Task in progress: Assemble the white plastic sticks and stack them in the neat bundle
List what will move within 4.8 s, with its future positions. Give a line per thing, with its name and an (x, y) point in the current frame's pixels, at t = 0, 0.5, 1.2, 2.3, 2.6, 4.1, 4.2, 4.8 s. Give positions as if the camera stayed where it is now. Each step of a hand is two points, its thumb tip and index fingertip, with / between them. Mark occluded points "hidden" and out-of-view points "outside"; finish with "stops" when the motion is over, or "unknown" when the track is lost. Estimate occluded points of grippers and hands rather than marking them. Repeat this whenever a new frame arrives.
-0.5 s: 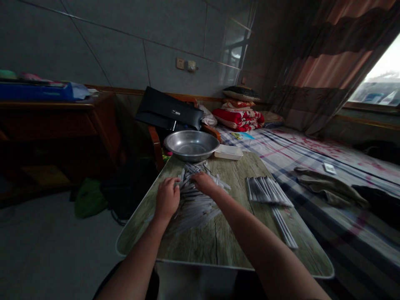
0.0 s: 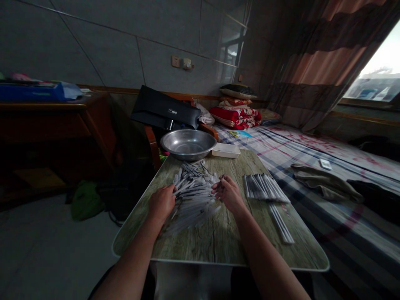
white plastic pen barrel: hidden (175, 184) (179, 187) (188, 199) (193, 198) (205, 196) stops
thin dark pen refill: hidden (211, 179) (210, 181) (206, 196) (208, 198) hidden hidden hidden
left hand: (173, 196)/(176, 192) (178, 181)/(177, 182) (186, 184)/(182, 185) (201, 202)/(201, 200) (201, 196)/(200, 197) (207, 200)/(206, 198) stops
right hand: (221, 179)/(221, 180) (224, 189)/(220, 181) (230, 178)/(224, 181) (219, 186)/(212, 185) (224, 181)/(213, 180) (224, 181)/(225, 180) stops

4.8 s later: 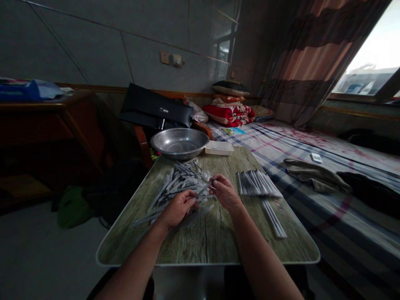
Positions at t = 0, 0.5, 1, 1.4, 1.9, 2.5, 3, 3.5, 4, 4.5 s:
white plastic pen barrel: (197, 195) (195, 193) (194, 192) (192, 194) (193, 193) (194, 193) (194, 192) (193, 192) (195, 181) (191, 186)
left hand: (199, 198)/(198, 198) (193, 199)/(196, 195) (192, 198)/(196, 194) (188, 198)/(192, 199) (187, 198)/(192, 197) (188, 199)/(192, 197) (187, 199)/(192, 197) (188, 200)/(193, 198) (189, 188)/(182, 179) (191, 183)/(191, 184)
right hand: (214, 182)/(215, 180) (211, 183)/(214, 193) (210, 184)/(209, 184) (207, 187)/(206, 186) (209, 185)/(208, 186) (207, 185)/(210, 192) (208, 184)/(211, 193) (206, 186)/(211, 196) (214, 179)/(215, 188) (212, 179)/(212, 189)

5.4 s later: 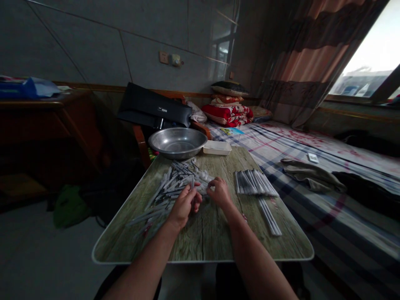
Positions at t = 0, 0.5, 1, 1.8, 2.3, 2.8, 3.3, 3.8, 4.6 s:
white plastic pen barrel: (194, 189) (199, 190) (198, 192) (199, 192) (200, 194) (203, 194) (205, 192) (205, 192) (276, 202)
left hand: (198, 187)/(200, 185) (201, 192)/(202, 189) (202, 194)/(204, 190) (199, 196)/(202, 191) (200, 199)/(205, 195) (202, 198)/(206, 200) (205, 196)/(210, 200) (203, 195)/(207, 196) (201, 199)/(202, 190)
right hand: (209, 189)/(207, 188) (212, 180)/(212, 180) (212, 181)/(210, 179) (211, 181)/(213, 184) (211, 180)/(213, 183) (213, 176)/(209, 186) (212, 179)/(199, 185) (211, 178)/(199, 185) (289, 212)/(290, 212)

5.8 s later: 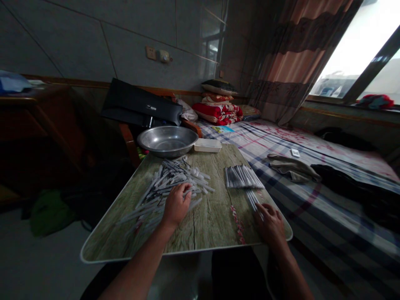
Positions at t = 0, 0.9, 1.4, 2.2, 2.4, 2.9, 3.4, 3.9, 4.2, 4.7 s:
white plastic pen barrel: hidden hidden hidden (158, 180) (159, 181) (156, 179) (157, 180) (157, 180) (161, 178) (172, 184)
left hand: (189, 192)/(192, 187) (181, 185)/(183, 181) (179, 183)/(181, 179) (162, 177)/(166, 178) (169, 179)/(167, 179) (166, 179)/(163, 179) (164, 177)/(161, 179) (166, 176)/(162, 179) (170, 176)/(167, 177) (181, 180)/(178, 179)
right hand: (257, 212)/(256, 205) (212, 185)/(209, 184) (214, 187)/(212, 186) (191, 182)/(189, 183) (191, 185)/(190, 184) (194, 180)/(193, 179) (202, 180)/(203, 179) (201, 180)/(203, 180) (204, 177)/(205, 177) (197, 180)/(194, 178)

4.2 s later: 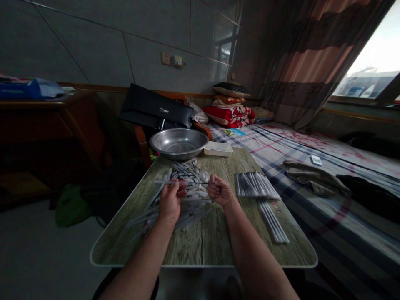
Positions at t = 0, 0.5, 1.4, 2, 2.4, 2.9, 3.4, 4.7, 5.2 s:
white plastic pen barrel: (170, 182) (181, 189) (171, 182) (156, 186) (159, 186) (161, 185) (166, 185) (178, 186) (179, 186)
left hand: (179, 181)/(176, 181) (190, 186)/(187, 184) (172, 179)/(175, 181) (161, 181)/(165, 180) (163, 181)/(167, 181) (166, 181)/(169, 181) (178, 182)/(176, 182) (189, 185)/(186, 185) (190, 185)/(187, 185)
right hand: (215, 183)/(215, 183) (207, 187)/(204, 184) (208, 186)/(204, 186) (197, 189)/(194, 185) (195, 188)/(192, 185) (197, 185)/(193, 184) (195, 183)/(193, 181) (194, 180)/(198, 192) (196, 180)/(197, 192)

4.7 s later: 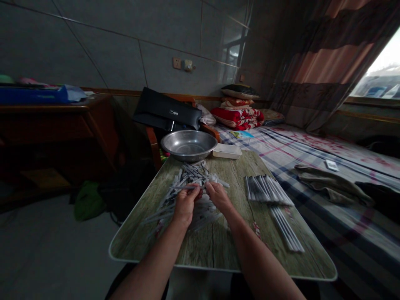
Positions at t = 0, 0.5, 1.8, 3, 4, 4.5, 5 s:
white plastic pen barrel: (189, 187) (190, 187) (190, 188) (204, 190) (208, 193) (212, 192) (211, 191)
left hand: (201, 186)/(197, 186) (201, 187)/(197, 186) (200, 188)/(198, 188) (206, 193)/(209, 194) (209, 195)/(213, 196) stops
right hand: (205, 182)/(208, 194) (206, 182)/(208, 194) (215, 177)/(213, 187) (217, 181)/(218, 181) (220, 177)/(218, 181) (222, 176)/(211, 188) (219, 178)/(213, 187)

